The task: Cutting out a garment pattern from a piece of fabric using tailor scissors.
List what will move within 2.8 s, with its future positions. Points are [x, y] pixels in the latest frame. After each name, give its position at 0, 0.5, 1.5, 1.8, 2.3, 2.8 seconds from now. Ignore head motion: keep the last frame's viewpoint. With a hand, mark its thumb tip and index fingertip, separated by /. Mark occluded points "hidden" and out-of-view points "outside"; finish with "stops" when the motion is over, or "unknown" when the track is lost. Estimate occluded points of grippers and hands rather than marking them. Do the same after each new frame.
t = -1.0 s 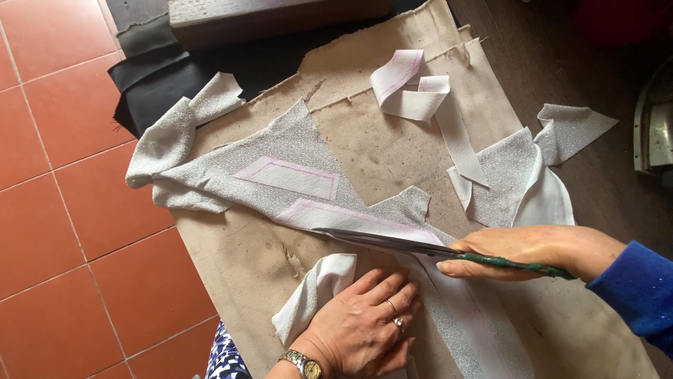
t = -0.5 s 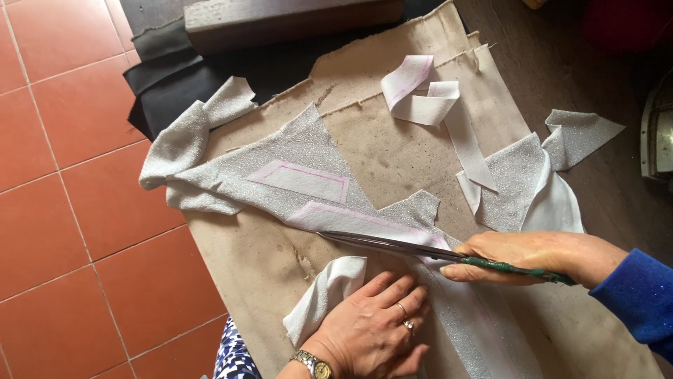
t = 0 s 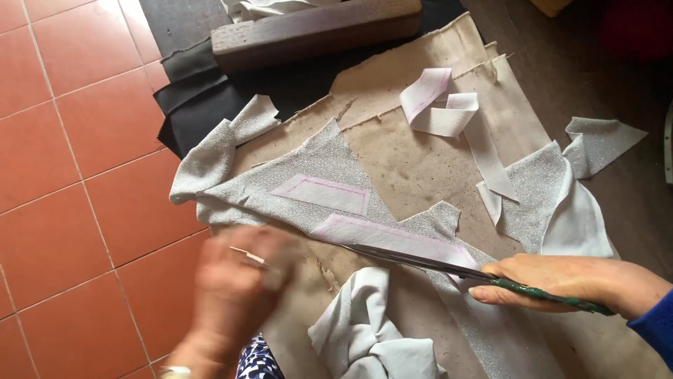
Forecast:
green-handled tailor scissors: [473, 275] [470, 274] [448, 261] [449, 260] [440, 261] [434, 261]
left hand: [278, 247]/[280, 238] [235, 237]/[244, 220] [280, 251]/[292, 230] [275, 253]/[292, 230] stops
right hand: [475, 298]/[513, 298] [473, 296]/[502, 299] [456, 283]/[487, 285] [455, 282]/[488, 282] [444, 281]/[482, 279] [432, 282]/[477, 280]

